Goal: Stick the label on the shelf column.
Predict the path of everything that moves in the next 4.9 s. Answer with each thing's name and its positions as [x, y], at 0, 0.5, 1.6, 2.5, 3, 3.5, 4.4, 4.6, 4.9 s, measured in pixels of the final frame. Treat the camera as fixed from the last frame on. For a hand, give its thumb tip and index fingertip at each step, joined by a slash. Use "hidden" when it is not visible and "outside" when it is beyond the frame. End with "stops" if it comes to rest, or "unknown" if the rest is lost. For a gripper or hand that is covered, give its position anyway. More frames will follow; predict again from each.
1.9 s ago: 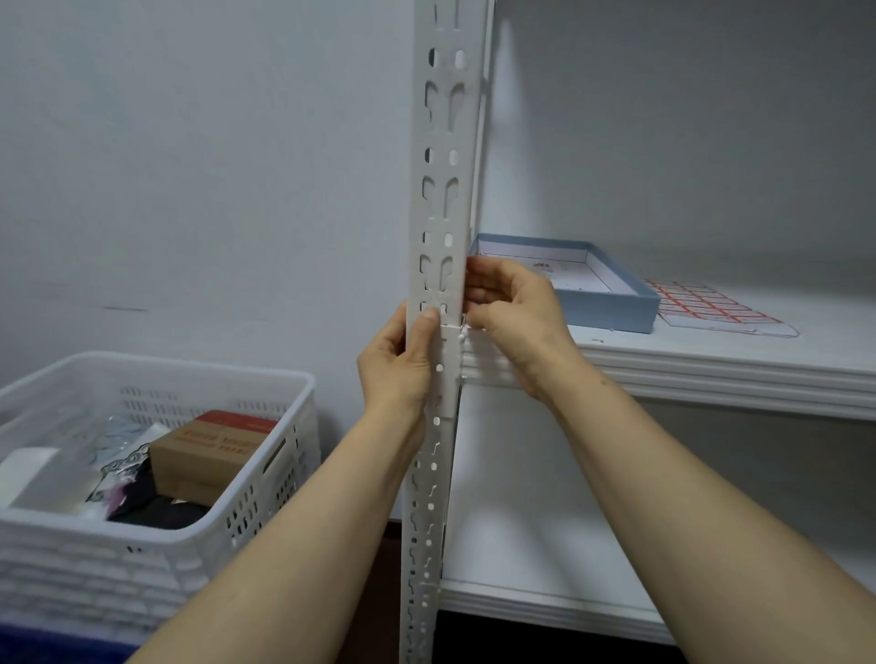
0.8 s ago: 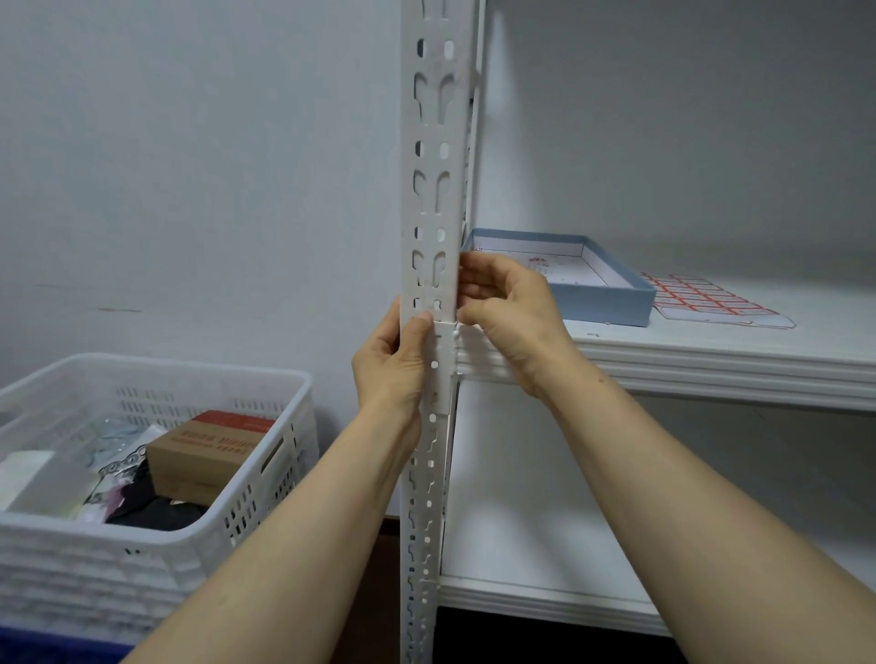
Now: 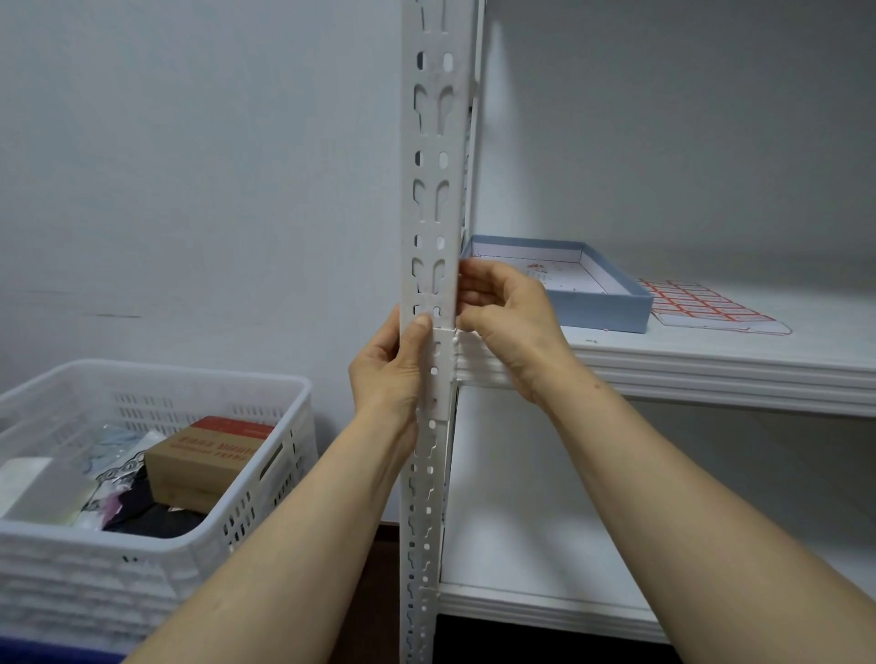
left hand: [427, 314]/[427, 295] [426, 317]/[430, 295] [428, 311]/[434, 293] [425, 303]/[434, 296] [425, 305]/[434, 295] [424, 304]/[435, 296] [431, 304]/[402, 298] [438, 305]/[367, 283] [425, 298]/[372, 278]
right hand: [464, 327]/[450, 273] [464, 327]/[453, 273] [462, 325]/[450, 271] [464, 324]/[451, 272] [463, 325]/[449, 271] [462, 324]/[451, 271] [461, 316]/[463, 269] [472, 297]/[464, 280] [491, 295]/[483, 284]

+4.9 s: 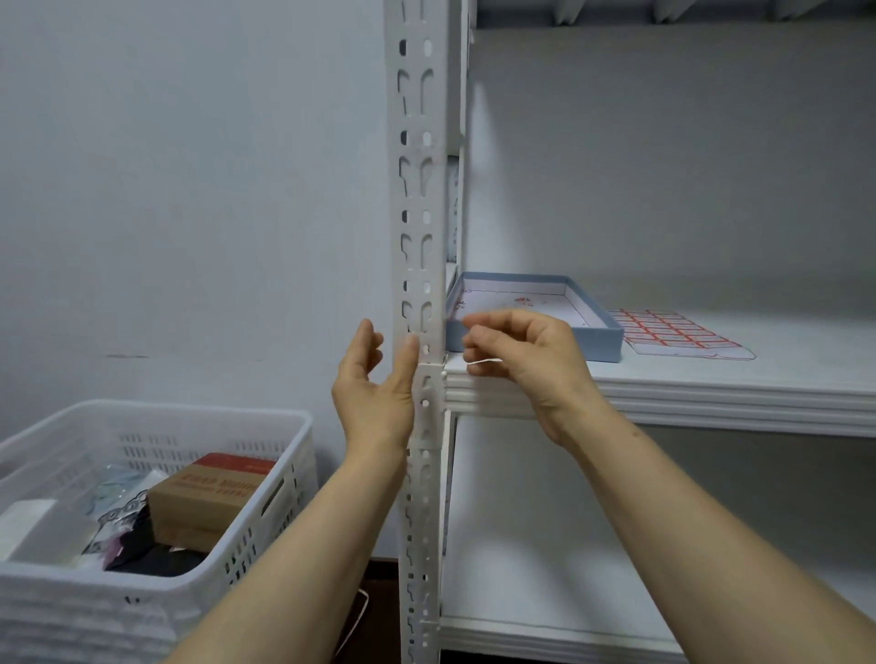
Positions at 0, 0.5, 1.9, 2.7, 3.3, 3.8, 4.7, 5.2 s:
left hand: [414, 337]/[366, 320] [405, 338]/[393, 310] [410, 337]/[403, 317] [422, 328]/[414, 325] [413, 331]/[410, 324] [416, 316]/[407, 337] [416, 330]/[418, 332] [417, 343]/[410, 330]
right hand: [473, 333]/[465, 323] [455, 331]/[434, 326] [440, 339]/[438, 320] stops

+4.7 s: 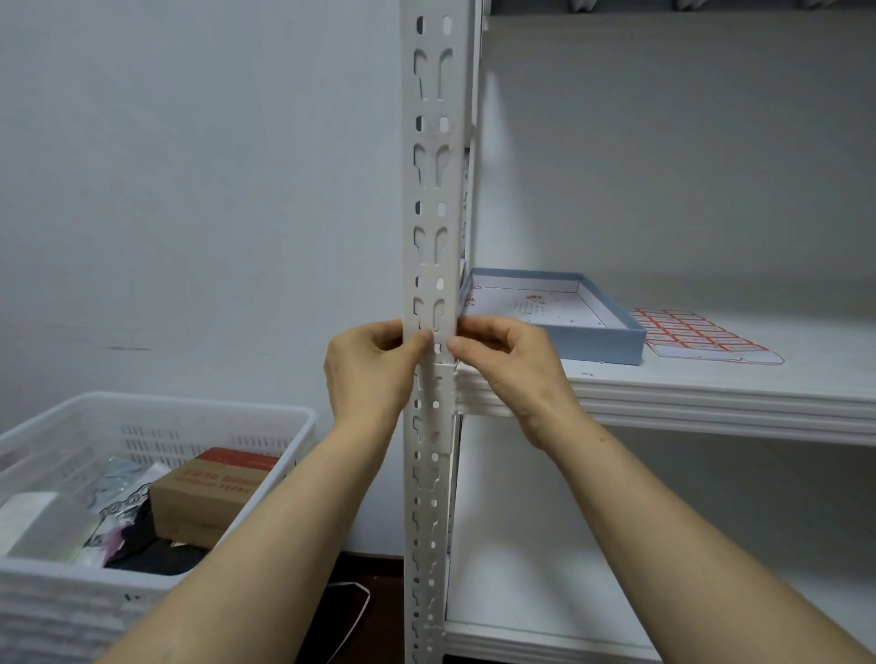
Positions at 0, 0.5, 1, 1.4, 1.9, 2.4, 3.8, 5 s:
left hand: [428, 329]/[431, 331] [428, 342]/[421, 328] [394, 336]/[394, 323] [392, 343]/[394, 324] [388, 350]/[392, 332] [390, 346]/[392, 331] [419, 353]/[404, 329] [422, 330]/[404, 321]
right hand: [448, 338]/[449, 314] [447, 342]/[448, 316] [430, 341]/[431, 337] [443, 376]/[440, 366] [446, 350]/[452, 348] [439, 335]/[439, 342] [435, 333]/[448, 319] [435, 333]/[449, 318]

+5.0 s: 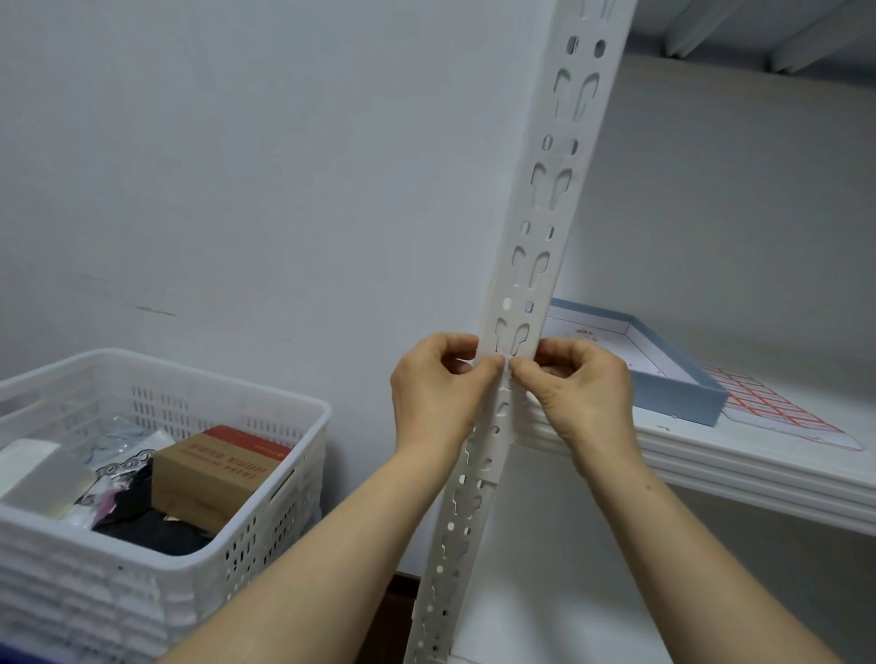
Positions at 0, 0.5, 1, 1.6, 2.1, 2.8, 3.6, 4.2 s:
left hand: [498, 352]/[480, 339] [508, 350]/[481, 343] [520, 353]/[490, 343] [523, 361]/[488, 341] [516, 357]/[483, 323] [518, 362]/[489, 327] [521, 356]/[485, 325] [537, 362]/[491, 324]
right hand: [509, 357]/[525, 343] [524, 378]/[518, 346] [532, 385]/[526, 345] [531, 392]/[532, 346] [537, 384]/[535, 347] [541, 387]/[537, 350] stops

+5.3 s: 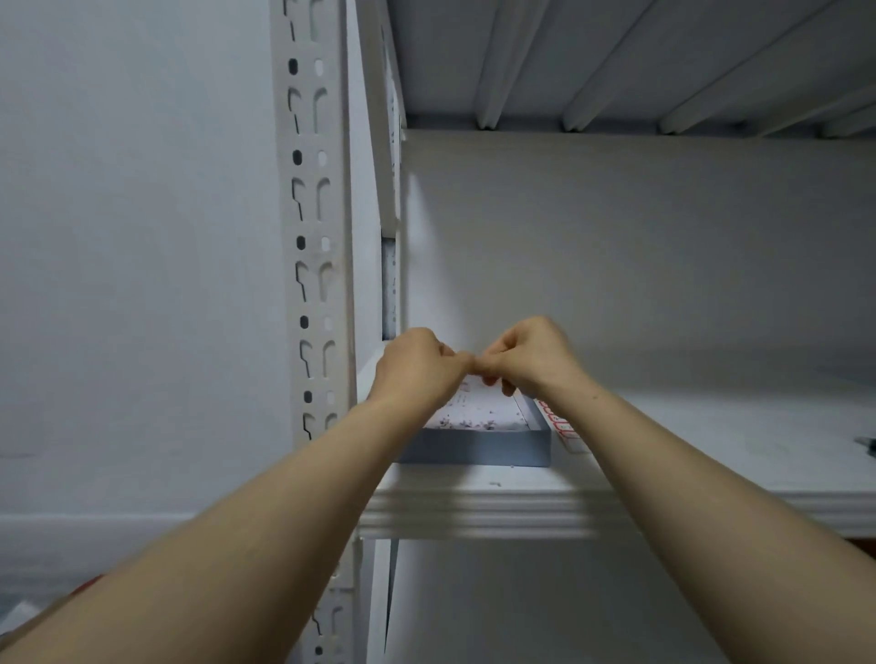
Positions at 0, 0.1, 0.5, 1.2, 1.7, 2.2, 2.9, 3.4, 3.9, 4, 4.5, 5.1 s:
sheet of red-bordered labels: [565, 433] [565, 433] [565, 433] [617, 422] [636, 401] [668, 349] [669, 379] [659, 378] [656, 400] [654, 398] [643, 382] [577, 443]
red-bordered handwritten label: hidden hidden hidden hidden hidden [659, 373] [649, 369] [639, 366] [646, 369] [648, 367] [617, 366] [651, 367]
left hand: [453, 357]/[448, 383] [456, 367]/[445, 384] [441, 383]/[439, 391] [572, 383]/[585, 380] [594, 404]/[609, 403] [661, 385]/[653, 361] [658, 376]/[643, 384] [631, 360]/[617, 363] [640, 361]/[637, 370] [644, 368]/[643, 379] [604, 374]/[624, 381] [643, 374]/[634, 377]
right hand: [464, 365]/[481, 379] [459, 375]/[488, 391] [456, 387]/[488, 396] [610, 425]/[663, 417] [634, 414]/[655, 407] [658, 389]/[646, 361] [646, 388]/[643, 359] [640, 384]/[647, 357] [645, 376]/[651, 370] [650, 380]/[656, 376] [675, 395]/[671, 393] [640, 359]/[650, 379]

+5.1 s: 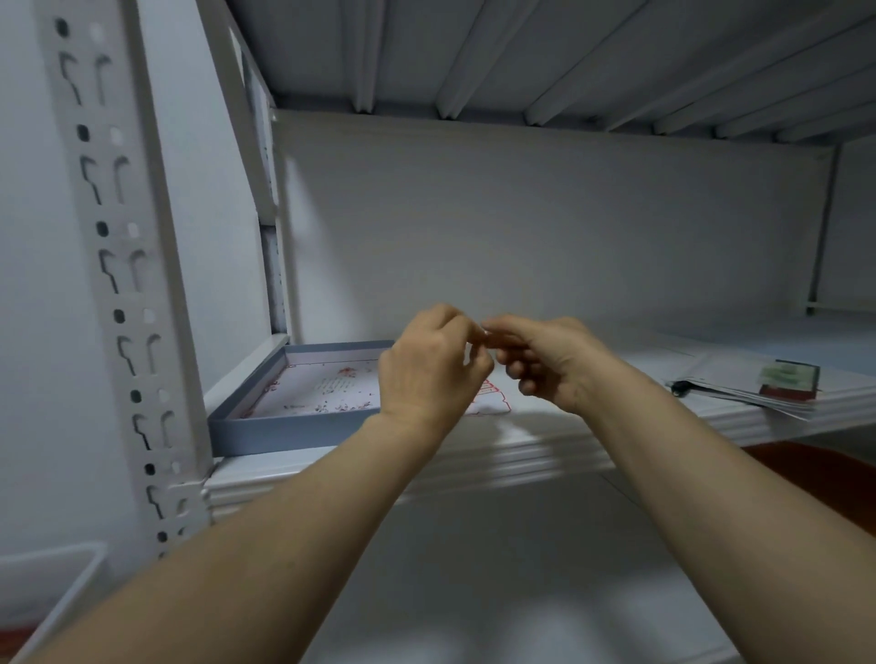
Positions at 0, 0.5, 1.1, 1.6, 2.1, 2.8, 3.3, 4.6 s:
red-bordered handwritten label: [485, 335] [374, 368] [199, 480] [149, 494] [160, 468] [158, 468] [161, 466] [169, 463]
left hand: [477, 342]/[473, 346] [316, 359]/[333, 375] [186, 477]/[184, 493] [113, 496]/[120, 478] [124, 478]/[102, 436] [142, 473]/[136, 440] [141, 455]/[143, 435] [143, 454]/[146, 440]
right hand: [476, 330]/[484, 346] [398, 362]/[395, 388] [221, 471]/[218, 490] [170, 489]/[167, 514] [176, 462]/[173, 481] [173, 460]/[173, 486] [174, 459]/[172, 487] [183, 460]/[215, 489]

